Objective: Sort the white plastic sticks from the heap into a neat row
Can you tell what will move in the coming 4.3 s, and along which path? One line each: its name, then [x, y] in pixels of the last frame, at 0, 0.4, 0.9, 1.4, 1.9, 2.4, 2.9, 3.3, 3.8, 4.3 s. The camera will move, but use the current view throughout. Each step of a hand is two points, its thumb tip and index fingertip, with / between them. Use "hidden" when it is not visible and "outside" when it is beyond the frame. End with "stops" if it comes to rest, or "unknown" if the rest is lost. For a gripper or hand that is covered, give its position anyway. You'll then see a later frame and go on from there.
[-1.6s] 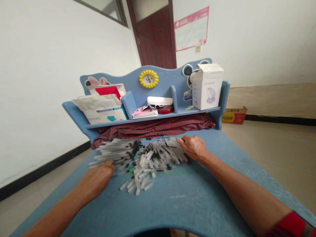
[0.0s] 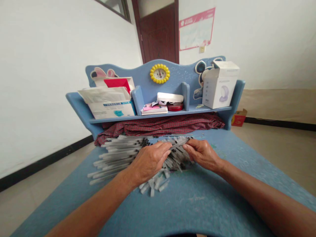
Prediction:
white plastic stick: [177, 145] [176, 151] [174, 153] [174, 152] [174, 152] [173, 152] [172, 156] [172, 160] [171, 161] [171, 162]
left hand: [169, 152]/[173, 150] [167, 157]/[169, 155] [167, 158]/[169, 157] [167, 158]/[168, 158] [167, 158]/[168, 158] [166, 158]/[167, 157] [167, 161]/[163, 172] [166, 163]/[163, 172] [167, 170]/[165, 167] [166, 164]/[158, 174]
right hand: [184, 146]/[190, 156] [184, 143]/[189, 153] [184, 147]/[188, 150] [183, 146]/[189, 152] [182, 147]/[186, 152] [181, 149]/[183, 149] [182, 151]/[186, 155] [181, 158]/[187, 160] [180, 161]/[186, 161] [181, 164]/[186, 161]

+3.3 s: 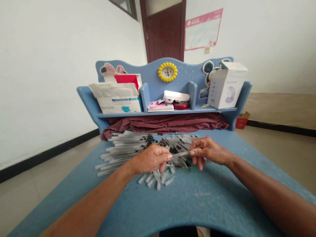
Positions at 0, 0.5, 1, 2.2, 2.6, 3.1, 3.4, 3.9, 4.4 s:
white plastic stick: [179, 155] [178, 156] [178, 157] [162, 143] [163, 142] [173, 149] [177, 153] stops
left hand: [173, 157]/[170, 166] [175, 164]/[172, 162] [173, 158]/[165, 168] [158, 147]/[153, 153] [161, 145]/[156, 153] [171, 153]/[164, 161] [174, 156]/[169, 164] [172, 156]/[169, 163] [175, 156]/[163, 167]
right hand: [188, 153]/[193, 156] [187, 156]/[192, 157] [188, 159]/[192, 157] [203, 132]/[208, 129] [194, 144]/[197, 144] [195, 142]/[196, 144] [191, 142]/[192, 147] [189, 148]/[197, 157] [190, 155]/[196, 161]

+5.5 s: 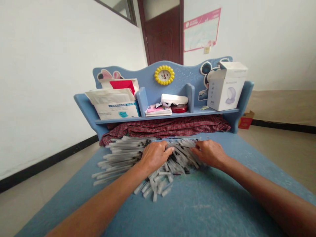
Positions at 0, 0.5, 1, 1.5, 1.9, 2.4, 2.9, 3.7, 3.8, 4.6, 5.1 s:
white plastic stick: [170, 149] [137, 154] [128, 160] [128, 162] hidden hidden hidden hidden hidden hidden hidden
left hand: [173, 148]/[166, 153] [138, 155]/[137, 156] [126, 162]/[132, 156] [126, 161]/[129, 161] [149, 160]/[151, 158] [172, 166]/[176, 163] [169, 164]/[167, 163] [171, 166]/[168, 167] stops
right hand: [193, 148]/[198, 151] [191, 145]/[197, 152] [193, 145]/[200, 153] [195, 145]/[201, 153] [194, 146]/[200, 154] [190, 156]/[197, 171] [189, 155]/[198, 168] [190, 157]/[197, 168] [189, 158]/[196, 168] [189, 162]/[191, 159] [189, 156]/[197, 167]

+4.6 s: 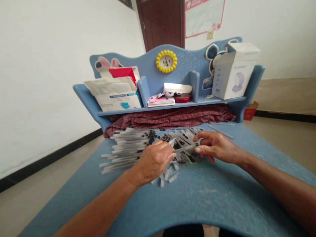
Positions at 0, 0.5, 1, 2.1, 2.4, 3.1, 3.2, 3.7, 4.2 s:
white plastic stick: [185, 148] [185, 149] [185, 149] [184, 150] [183, 150] [185, 150] [183, 148] [169, 139] [176, 144]
left hand: [175, 154]/[173, 157] [176, 154]/[173, 157] [176, 155]/[173, 157] [175, 155]/[172, 159] [175, 155]/[172, 159] [175, 156]/[173, 158] [173, 153]/[171, 155] [162, 146]/[160, 149] [168, 150]/[166, 152]
right hand: [194, 149]/[196, 147] [194, 144]/[203, 154] [193, 149]/[196, 150] [196, 143]/[196, 144] [195, 142]/[197, 147] [196, 147]/[199, 151] [198, 141]/[201, 145] [207, 128]/[209, 131] [201, 141]/[205, 146]

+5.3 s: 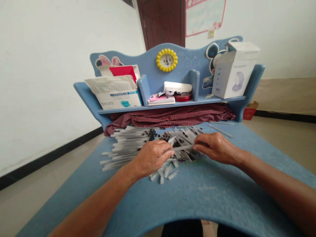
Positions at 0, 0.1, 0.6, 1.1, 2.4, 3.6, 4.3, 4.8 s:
white plastic stick: [182, 148] [182, 148] [184, 152] [182, 150] [175, 148] [128, 161] [114, 160] [118, 169]
left hand: [173, 152]/[172, 154] [173, 153]/[172, 154] [176, 155]/[174, 158] [174, 153]/[169, 160] [175, 150]/[171, 150] [122, 169]/[128, 164] [122, 162]/[125, 166] [171, 148]/[174, 148]
right hand: [194, 147]/[196, 149] [194, 146]/[196, 148] [192, 156]/[195, 156] [193, 151]/[198, 154] [195, 140]/[199, 141] [199, 136]/[203, 139] [199, 135]/[203, 138] [194, 144]/[199, 152]

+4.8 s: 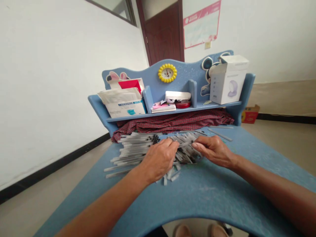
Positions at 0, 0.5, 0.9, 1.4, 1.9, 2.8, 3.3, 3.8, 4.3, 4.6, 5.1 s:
white plastic stick: [187, 144] [190, 147] [189, 151] [189, 151] [189, 151] [188, 152] [189, 153] [188, 153] [189, 154] [189, 153] [190, 156]
left hand: [174, 151]/[176, 151] [181, 154]/[184, 151] [181, 157]/[184, 155] [180, 157]/[182, 156] [181, 157]/[182, 156] [181, 157]/[182, 157] [181, 158]/[183, 158] [181, 159]/[183, 158] [181, 160]/[184, 159] stops
right hand: [194, 146]/[199, 154] [195, 143]/[202, 156] [195, 149]/[203, 158] [195, 151]/[200, 155] [194, 149]/[197, 150] [194, 149]/[201, 155] [194, 150]/[202, 156] [194, 151]/[199, 156] [195, 155]/[199, 154] stops

